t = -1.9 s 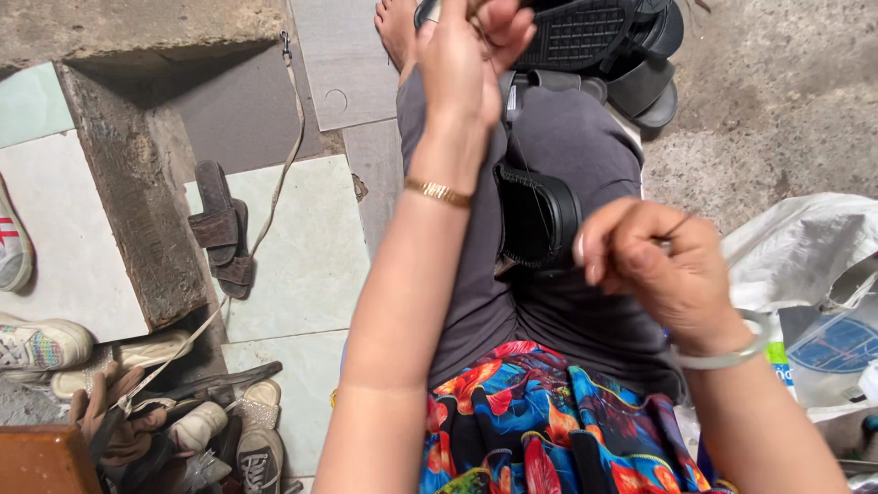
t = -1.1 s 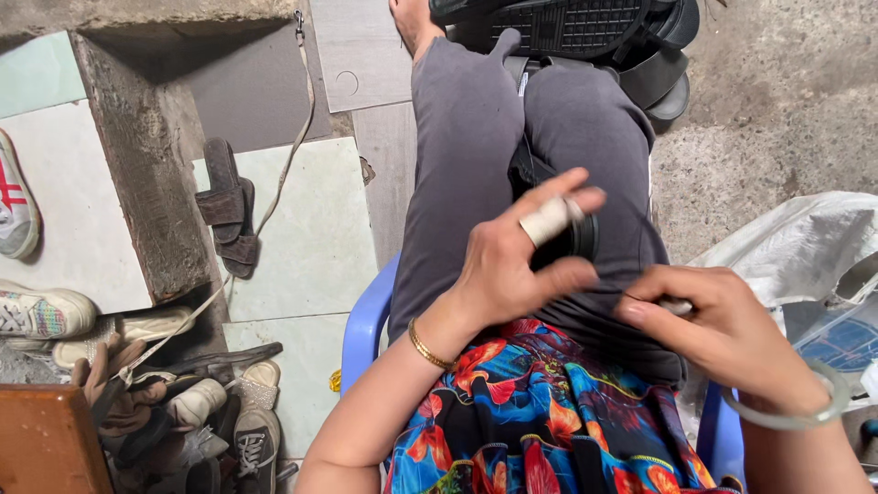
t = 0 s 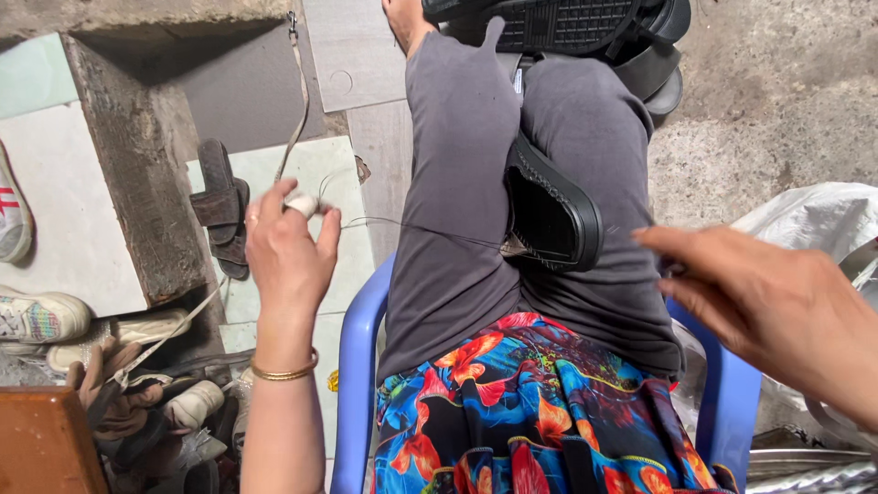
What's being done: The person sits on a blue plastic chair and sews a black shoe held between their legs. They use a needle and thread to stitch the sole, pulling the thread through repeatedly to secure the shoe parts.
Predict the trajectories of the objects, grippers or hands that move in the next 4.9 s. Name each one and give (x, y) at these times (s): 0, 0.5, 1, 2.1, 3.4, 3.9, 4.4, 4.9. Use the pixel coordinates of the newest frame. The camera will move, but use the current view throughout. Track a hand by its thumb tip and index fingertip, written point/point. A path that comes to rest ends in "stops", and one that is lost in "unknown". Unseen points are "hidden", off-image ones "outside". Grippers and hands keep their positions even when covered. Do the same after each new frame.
wooden-handled stitching awl: (669, 266) (597, 251) hidden (560, 242) (778, 306) (655, 282) (648, 254) (648, 240)
black sewing thread: (425, 229) (424, 225) (424, 225) (530, 244) (630, 263) (541, 234) (452, 204) (688, 220)
left hand: (348, 216)/(337, 214) (575, 270)/(567, 194) (585, 264)/(578, 193) (522, 276)/(512, 263) (561, 260)/(602, 221) (488, 202)/(484, 190) (542, 261)/(531, 275) (498, 290)/(488, 277)
right hand: (669, 291)/(645, 246) (659, 295)/(613, 245) (646, 281)/(588, 226) (601, 278)/(561, 231) (791, 326)/(707, 282) (615, 284)/(623, 283) (645, 229)/(631, 253) (809, 234)/(783, 194)

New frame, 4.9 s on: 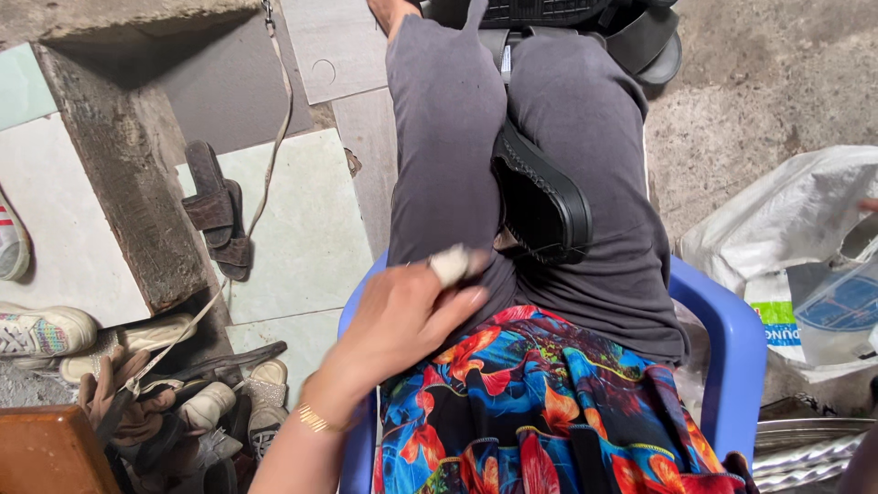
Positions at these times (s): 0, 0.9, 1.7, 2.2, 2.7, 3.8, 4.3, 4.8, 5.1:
wooden-handled stitching awl: (640, 244) (641, 218) (588, 242) (596, 239) (597, 237) hidden (564, 248) stops
black sewing thread: (686, 213) (515, 107) (487, 229) (412, 210) (412, 210) (412, 210) (423, 219) (442, 222) (425, 230)
left hand: (485, 303)/(477, 289) outside (437, 211)/(419, 174) (573, 266)/(545, 188) (577, 265)/(552, 190) (573, 267)/(562, 199) (531, 269)/(528, 248) (528, 339)/(543, 340) (542, 252)/(527, 219)
right hand: (812, 227)/(785, 184) (599, 221)/(609, 254) (655, 279)/(604, 231) (658, 280)/(610, 225) (660, 278)/(610, 222) (582, 270)/(563, 221) (596, 281)/(585, 232) (604, 264)/(591, 220) (603, 272)/(586, 224)

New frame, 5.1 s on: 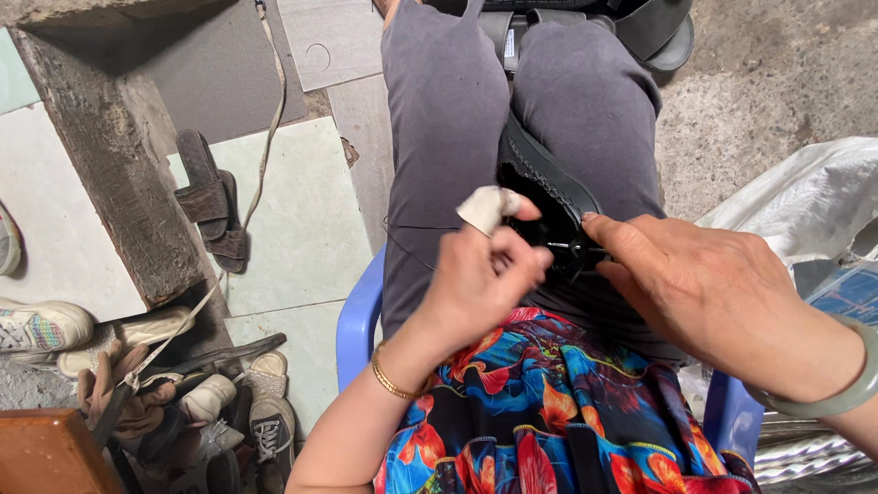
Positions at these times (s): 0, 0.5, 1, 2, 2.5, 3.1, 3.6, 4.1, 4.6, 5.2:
black leather sandal: (549, 199) (553, 194) (547, 201) (547, 201) (547, 201) (547, 201) (530, 156) (545, 164) (533, 155) (534, 145)
wooden-handled stitching awl: (569, 247) (641, 257) hidden hidden (665, 211) (741, 129) (607, 216) (604, 191) (581, 251) (583, 240)
black sewing thread: (425, 229) (621, 256) (530, 219) (701, 164) (541, 75) (412, 208) (411, 214) (398, 240) (404, 243) (404, 243)
left hand: (549, 259)/(534, 224) (573, 256)/(603, 223) (467, 190)/(481, 153) (506, 348)/(517, 345) outside (281, 164)/(292, 156) (529, 317)/(535, 290) (197, 256)/(181, 252) (565, 273)/(547, 198) (572, 263)/(558, 192)
right hand: (612, 278)/(596, 229) (756, 290)/(668, 258) (743, 327)/(681, 311) (691, 255)/(685, 204) (603, 217)/(622, 247) (682, 119)/(673, 123) (564, 223)/(559, 172) (570, 224)/(563, 166) (644, 303)/(594, 251) (657, 288)/(600, 240)

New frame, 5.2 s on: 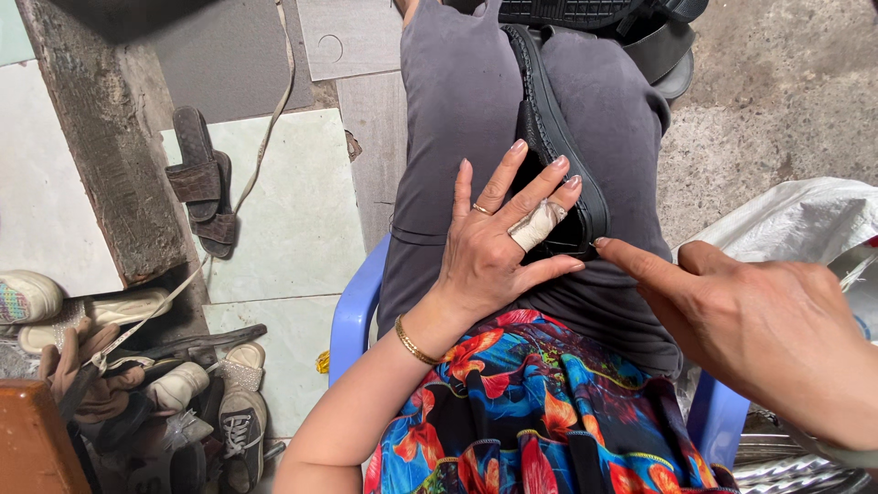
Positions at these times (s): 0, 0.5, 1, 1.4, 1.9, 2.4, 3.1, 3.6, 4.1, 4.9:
wooden-handled stitching awl: (595, 244) (587, 229) (592, 252) (550, 240) (587, 250) (601, 272) (624, 307) hidden hidden (614, 196)
black sewing thread: (418, 235) (418, 235) (427, 242) (436, 250) (560, 270) (644, 277) (502, 202) (708, 222) (532, 114) (383, 201)
left hand: (582, 266)/(577, 195) (580, 250)/(574, 183) (574, 279)/(562, 206) (550, 332)/(538, 340) (553, 277)/(561, 229) (573, 246)/(600, 217) (580, 296)/(564, 299) (502, 319)/(454, 319) outside (232, 154)/(228, 157)
right hand: (664, 295)/(613, 245) (625, 269)/(600, 235) (620, 291)/(581, 227) (589, 282)/(563, 238) (636, 290)/(605, 238) unknown

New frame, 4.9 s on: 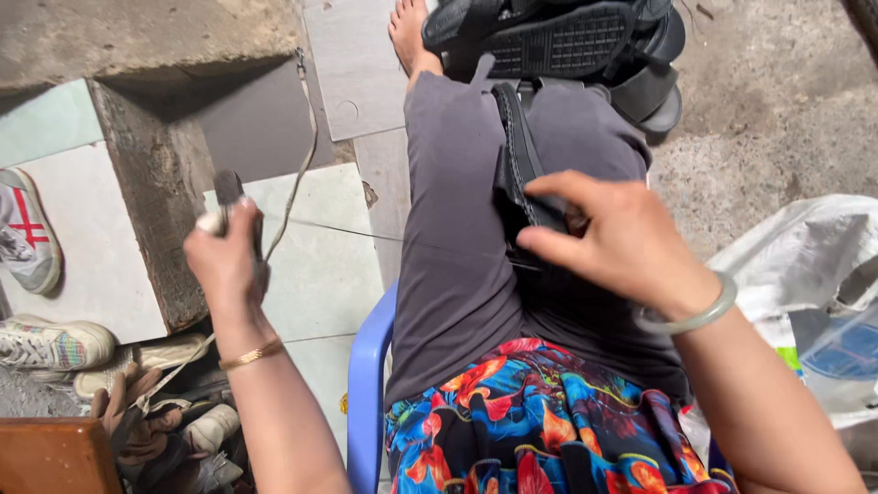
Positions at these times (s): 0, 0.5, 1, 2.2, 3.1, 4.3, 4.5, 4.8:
black leather sandal: (524, 176) (533, 187) (517, 195) (516, 185) (502, 192) (519, 189) stops
wooden-handled stitching awl: (576, 220) (613, 240) (584, 290) (570, 274) hidden hidden (672, 345) (635, 307)
black sewing thread: (384, 237) (466, 275) (415, 264) (415, 264) (415, 264) (616, 288) (562, 275) (504, 261)
left hand: (253, 207)/(250, 210) (417, 289)/(410, 281) (551, 311)/(516, 273) (562, 303)/(518, 265) (553, 303)/(514, 257) (560, 291)/(578, 255) (507, 257)/(529, 237) (448, 232)/(441, 229)
right hand: (535, 239)/(536, 198) (576, 270)/(580, 221) (637, 341)/(601, 289) (621, 314)/(580, 274) (582, 303)/(549, 257) (760, 348)/(700, 301) (686, 362)/(642, 324) (589, 329)/(616, 288)

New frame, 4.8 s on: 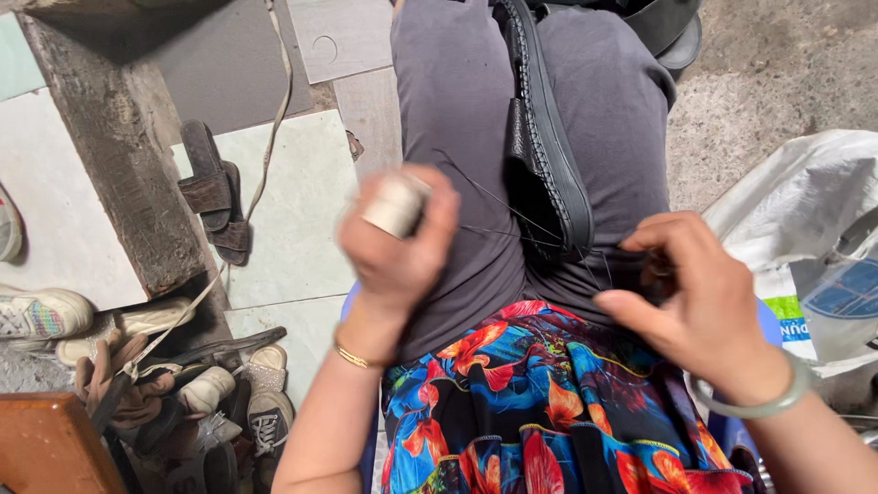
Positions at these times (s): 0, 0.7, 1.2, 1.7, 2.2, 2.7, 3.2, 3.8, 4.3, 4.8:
black leather sandal: (545, 140) (545, 140) (545, 140) (545, 140) (539, 141) (575, 134) (551, 129) (517, 148) (526, 138) (521, 125)
wooden-handled stitching awl: (656, 277) (664, 258) (671, 244) (641, 209) (659, 208) (675, 208) (636, 205) (592, 238) (584, 250) (584, 234)
black sewing thread: (508, 226) (693, 217) (583, 233) (532, 117) (328, 188) (482, 229) (544, 264) (400, 256) (400, 256) hidden
left hand: (444, 193)/(436, 190) (538, 255)/(556, 231) (537, 129)/(556, 105) outside (162, 152)/(173, 150) (381, 216)/(375, 203) (470, 293)/(466, 281) (561, 285)/(518, 246) (573, 275)/(535, 233) (584, 264)/(544, 224)
right hand: (602, 301)/(634, 255) (660, 293)/(654, 235) (615, 245)/(619, 243) (595, 212)/(610, 249) (552, 190)/(573, 111) (638, 202)/(665, 133) (593, 204)/(617, 127) (653, 291)/(614, 234) (649, 298)/(600, 244) (629, 271)/(595, 242)

